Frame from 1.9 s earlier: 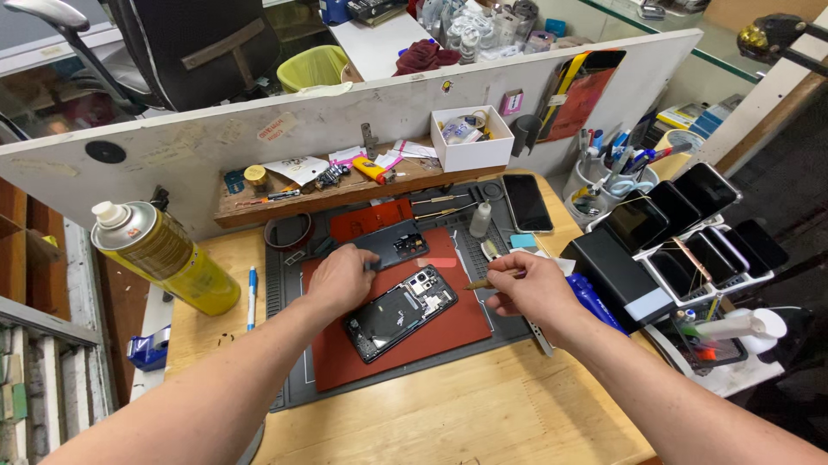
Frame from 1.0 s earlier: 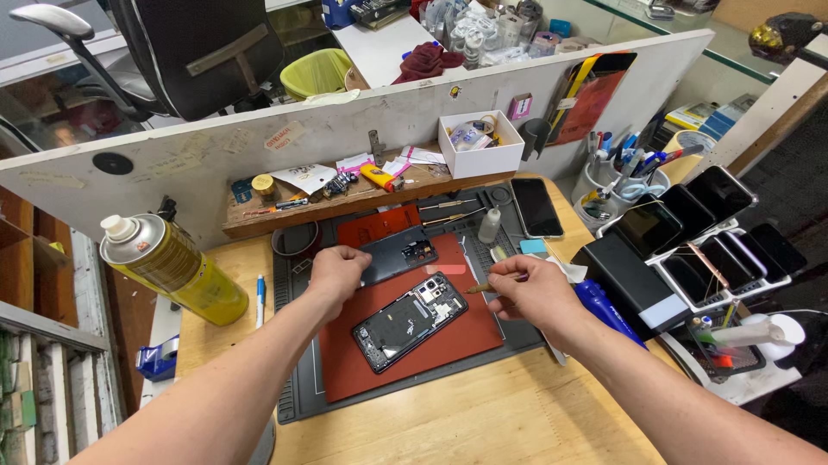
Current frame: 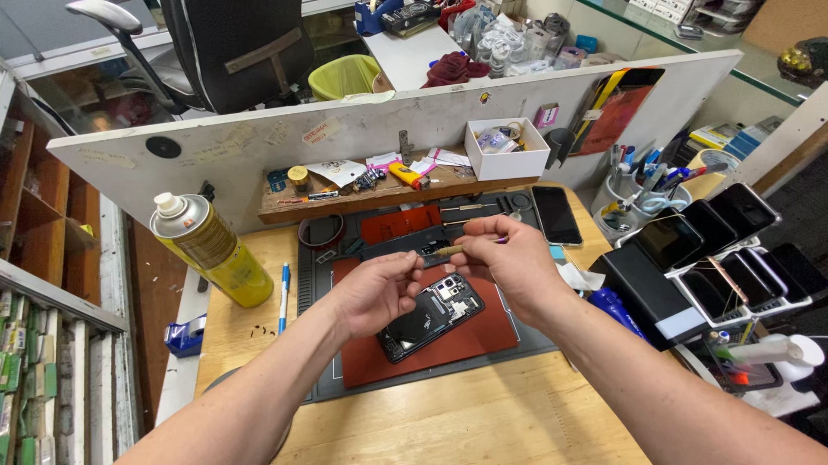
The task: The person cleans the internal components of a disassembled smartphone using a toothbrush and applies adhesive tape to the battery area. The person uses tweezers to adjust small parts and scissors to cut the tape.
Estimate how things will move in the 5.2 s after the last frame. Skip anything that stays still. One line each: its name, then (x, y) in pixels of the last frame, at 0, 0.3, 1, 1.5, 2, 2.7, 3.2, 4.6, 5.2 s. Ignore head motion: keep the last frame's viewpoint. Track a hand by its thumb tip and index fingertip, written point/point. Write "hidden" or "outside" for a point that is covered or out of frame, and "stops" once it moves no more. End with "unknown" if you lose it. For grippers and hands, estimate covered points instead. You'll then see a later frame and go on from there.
small brass-colored precision screwdriver: (466, 247) (466, 252) (484, 281) (485, 255) (475, 261) (460, 259) (460, 259) (455, 257) (484, 253)
left hand: (414, 253)/(417, 266) (417, 258)/(419, 271) (444, 302)/(440, 315) (434, 336)/(429, 304) (428, 346)/(430, 306) (432, 349)/(432, 306) (431, 350)/(431, 307) (430, 351)/(430, 308) (387, 275)/(387, 272)
right hand: (466, 239)/(465, 231) (468, 243)/(468, 234) (485, 277)/(479, 261) (483, 257)/(480, 243) (477, 259)/(473, 248) (459, 256)/(463, 250) (462, 256)/(459, 252) (455, 253)/(457, 246) (482, 249)/(483, 238)

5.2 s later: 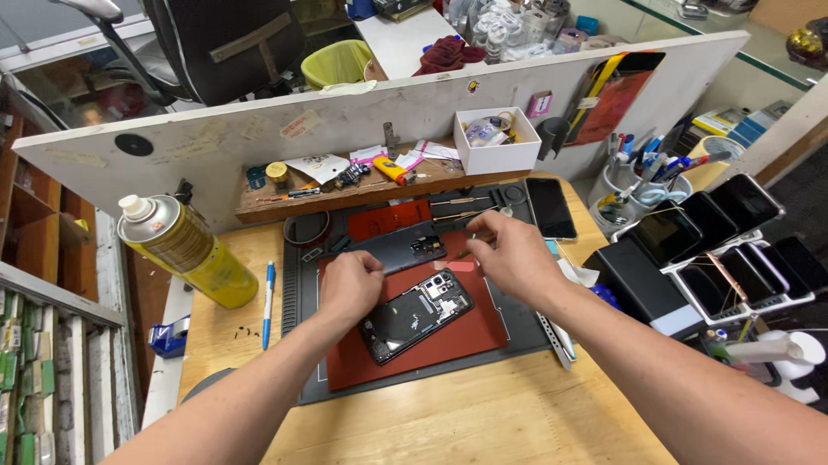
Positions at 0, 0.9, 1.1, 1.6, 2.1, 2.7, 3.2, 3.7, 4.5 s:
small brass-colored precision screwdriver: (475, 248) (495, 274) (484, 272) (467, 267) (466, 264) (467, 263) (465, 266) (473, 271) (470, 273)
left hand: (378, 269)/(378, 267) (380, 269)/(378, 267) (404, 276)/(399, 280) (411, 277)/(406, 276) (411, 280)/(408, 268) (412, 273)/(415, 268) (415, 276)/(416, 270) (428, 282)/(428, 279) (408, 340)/(417, 319)
right hand: (472, 244)/(474, 233) (489, 269)/(491, 262) (487, 265)/(483, 259) (466, 259)/(465, 254) (467, 256)/(465, 250) (470, 257)/(468, 245) (469, 257)/(468, 248) (472, 273)/(468, 252) (470, 279)/(464, 266)

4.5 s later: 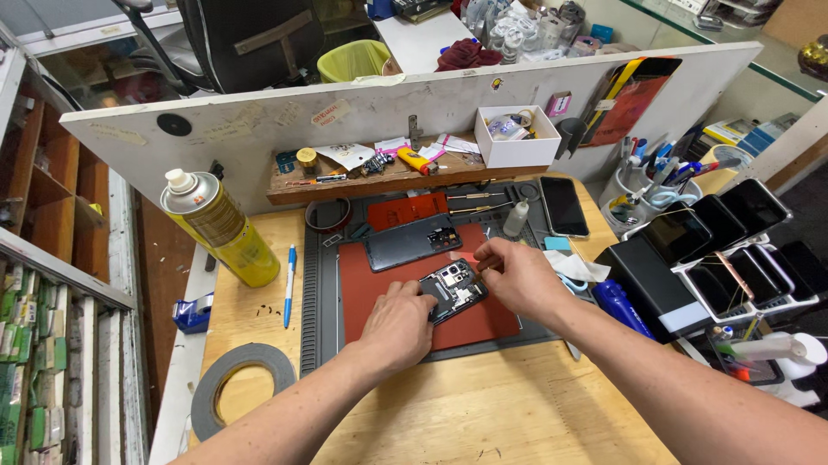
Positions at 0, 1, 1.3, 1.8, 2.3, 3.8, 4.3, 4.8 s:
small brass-colored precision screwdriver: (485, 265) (464, 254) (466, 256) (465, 257) (464, 255) (500, 308) (504, 260) (493, 250)
left hand: (424, 326)/(432, 308) (425, 334)/(432, 317) (427, 334)/(432, 318) (426, 333)/(430, 319) (423, 334)/(429, 317) (394, 249)/(398, 246) (423, 258)/(425, 257) (435, 259)/(435, 249)
right hand: (486, 270)/(480, 258) (461, 265)/(468, 259) (472, 267)/(462, 253) (466, 263)/(459, 257) (462, 263)/(463, 253) (497, 304)/(503, 296) (507, 249)/(505, 240) (497, 237)/(492, 227)

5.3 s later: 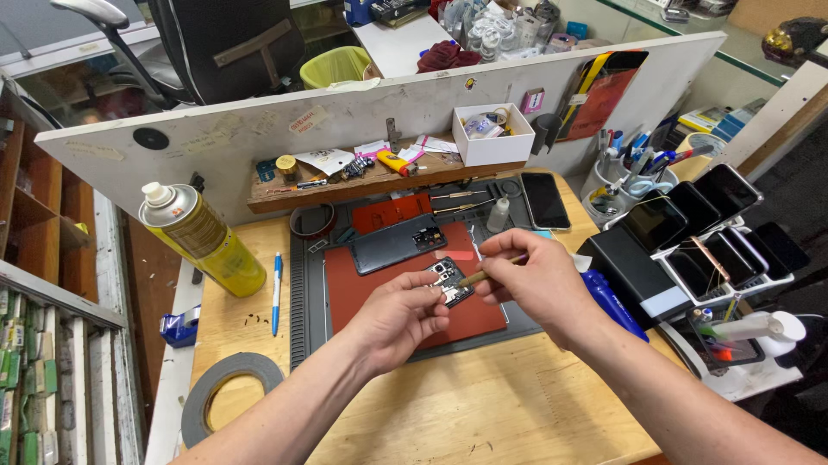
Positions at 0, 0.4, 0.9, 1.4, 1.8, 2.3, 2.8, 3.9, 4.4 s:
small brass-colored precision screwdriver: (484, 274) (481, 277) (478, 263) (461, 260) (453, 250) (462, 255) (463, 255) (449, 248) (477, 261)
left hand: (435, 289)/(438, 279) (435, 290)/(438, 282) (424, 337)/(425, 302) (420, 336)/(425, 305) (418, 336)/(425, 302) (421, 340)/(426, 302) (423, 341)/(429, 300) (418, 341)/(425, 301) (403, 294)/(401, 277)
right hand: (486, 260)/(481, 253) (484, 274)/(475, 255) (478, 258)/(475, 248) (458, 255)/(462, 245) (454, 255)/(453, 249) (461, 254)/(467, 252) (461, 250)/(465, 247) (438, 254)/(456, 247) (475, 253)/(478, 245)

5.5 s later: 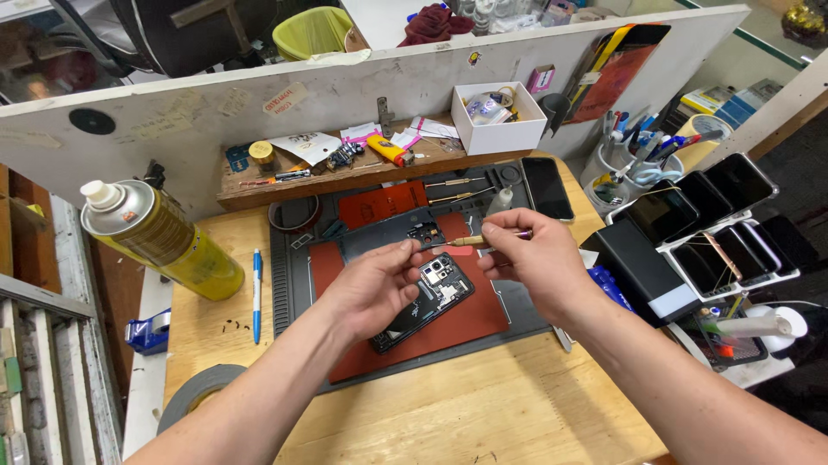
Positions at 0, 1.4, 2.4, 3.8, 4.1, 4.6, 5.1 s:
small brass-colored precision screwdriver: (479, 239) (477, 271) (471, 274) (471, 275) (471, 273) (470, 277) (467, 251)
left hand: (407, 243)/(417, 249) (397, 288)/(400, 297) (356, 293)/(355, 292) (353, 260)/(354, 260) (357, 260)/(359, 253) (360, 260)/(359, 261) (400, 258)/(398, 251)
right hand: (488, 226)/(484, 228) (472, 263)/(469, 252) (465, 270)/(462, 260) (466, 271)/(463, 265) (467, 271)/(463, 265) (466, 272)/(460, 268) (472, 242)/(471, 234)

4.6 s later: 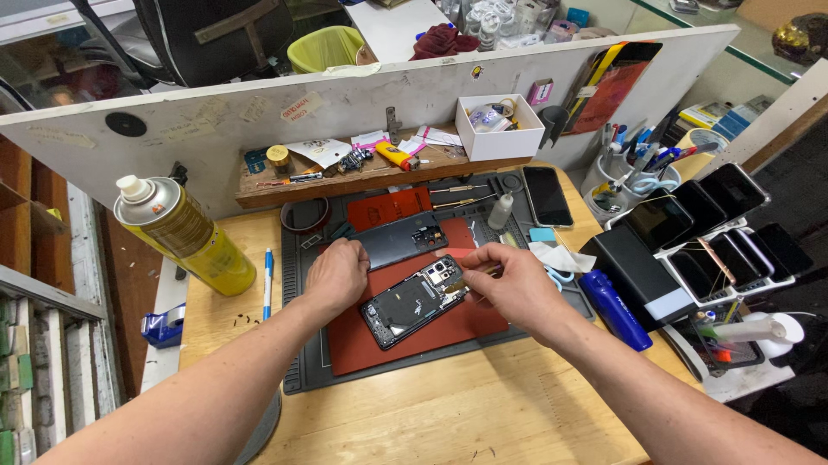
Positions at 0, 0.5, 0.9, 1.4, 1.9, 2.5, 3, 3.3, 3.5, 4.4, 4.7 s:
small brass-colored precision screwdriver: (470, 279) (466, 254) (457, 247) (470, 245) (501, 260) (492, 276) (474, 266) (470, 267) (480, 263) (477, 268) (472, 264)
left hand: (364, 262)/(363, 264) (402, 260)/(401, 254) (397, 253)/(402, 248) (419, 262)/(422, 256) (423, 290)/(409, 274) (421, 330)/(399, 294) stops
right hand: (465, 274)/(461, 271) (472, 244)/(470, 238) (462, 238)/(458, 232) (467, 246)/(461, 229) (499, 260)/(496, 244) (495, 277)/(488, 259) (472, 273)/(476, 264) (469, 274)/(468, 266) (479, 273)/(472, 256) (481, 276)/(477, 265) (470, 271)/(480, 266)

